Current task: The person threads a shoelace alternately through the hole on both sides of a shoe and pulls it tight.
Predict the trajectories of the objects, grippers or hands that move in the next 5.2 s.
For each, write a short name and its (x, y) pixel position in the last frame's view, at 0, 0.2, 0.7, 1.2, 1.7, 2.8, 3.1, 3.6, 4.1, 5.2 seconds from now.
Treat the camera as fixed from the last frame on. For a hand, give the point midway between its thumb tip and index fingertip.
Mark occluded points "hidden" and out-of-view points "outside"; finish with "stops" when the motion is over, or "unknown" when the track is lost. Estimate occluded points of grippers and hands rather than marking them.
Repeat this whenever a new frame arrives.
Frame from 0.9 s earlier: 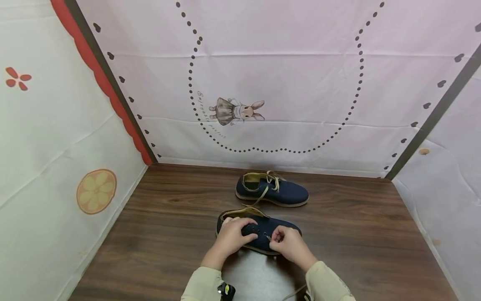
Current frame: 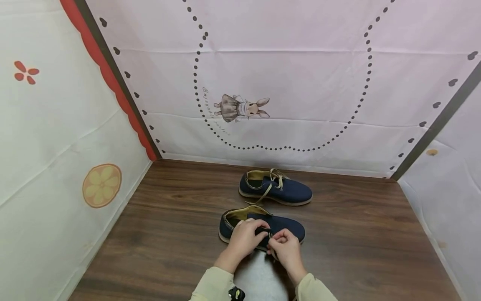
tan shoelace: (271, 240) (271, 240) (270, 250) (273, 260) (263, 258) (256, 264) (258, 248) (268, 244) (271, 243) (274, 223)
left hand: (259, 229) (259, 229) (256, 234) (255, 232) (251, 235) (267, 227) (262, 218) (262, 220) (266, 215) (255, 225)
right hand: (262, 238) (263, 238) (260, 245) (258, 231) (284, 210) unknown

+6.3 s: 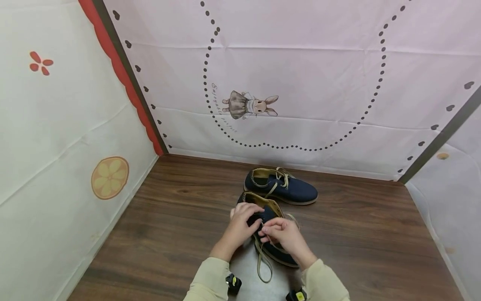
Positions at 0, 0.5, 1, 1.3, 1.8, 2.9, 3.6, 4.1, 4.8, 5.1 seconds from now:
navy blue shoe: (271, 226) (271, 226) (268, 230) (271, 232) (272, 230) (272, 226) (272, 226) (272, 226) (275, 231) (263, 241)
tan shoelace: (261, 250) (261, 250) (262, 248) (264, 241) (266, 234) (262, 248) (266, 241) (263, 242) (273, 236) (263, 252)
left hand: (253, 214) (252, 216) (253, 224) (253, 225) (254, 223) (240, 220) (242, 242) (242, 236) (263, 208) (264, 216)
right hand: (253, 225) (254, 230) (257, 219) (255, 223) (257, 183) (252, 241) (251, 255) (249, 249) (277, 205) (273, 221)

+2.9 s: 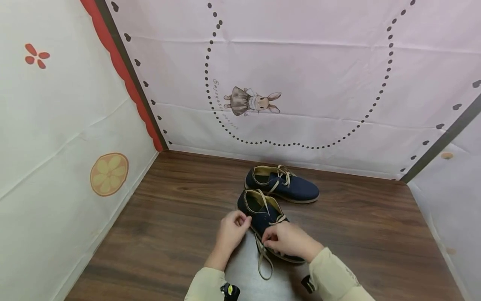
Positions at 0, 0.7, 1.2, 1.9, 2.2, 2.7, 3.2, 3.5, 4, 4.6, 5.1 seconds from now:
navy blue shoe: (271, 222) (271, 222) (271, 222) (277, 229) (264, 240) (264, 240) (268, 238) (268, 237) (266, 235) (266, 233) (272, 238)
tan shoelace: (263, 247) (267, 240) (265, 241) (274, 235) (264, 251) (266, 256) (270, 249) (264, 235) (268, 222) (260, 216) (271, 225)
left hand: (241, 219) (243, 240) (242, 234) (265, 206) (265, 215) (263, 220) (267, 217) (263, 211) (231, 190) (209, 185) (254, 206)
right hand: (253, 240) (251, 254) (250, 248) (279, 204) (274, 219) (271, 224) (271, 217) (271, 223) (269, 244) (271, 240) (258, 205)

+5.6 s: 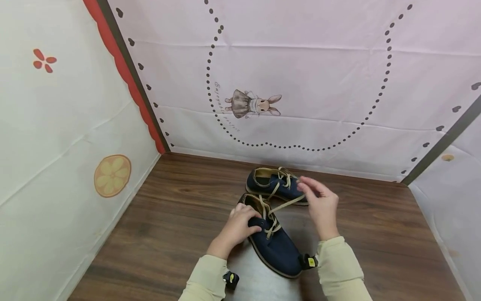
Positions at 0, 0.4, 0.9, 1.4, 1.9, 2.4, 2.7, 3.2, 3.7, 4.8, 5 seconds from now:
tan shoelace: (268, 223) (266, 221) (264, 221) (266, 217) (263, 223) (256, 223) (256, 224) (266, 223) (267, 221) (271, 221) (271, 221)
left hand: (252, 220) (249, 224) (249, 223) (246, 221) (218, 208) (194, 199) (197, 199) (247, 202) (254, 194) (256, 212) (255, 212)

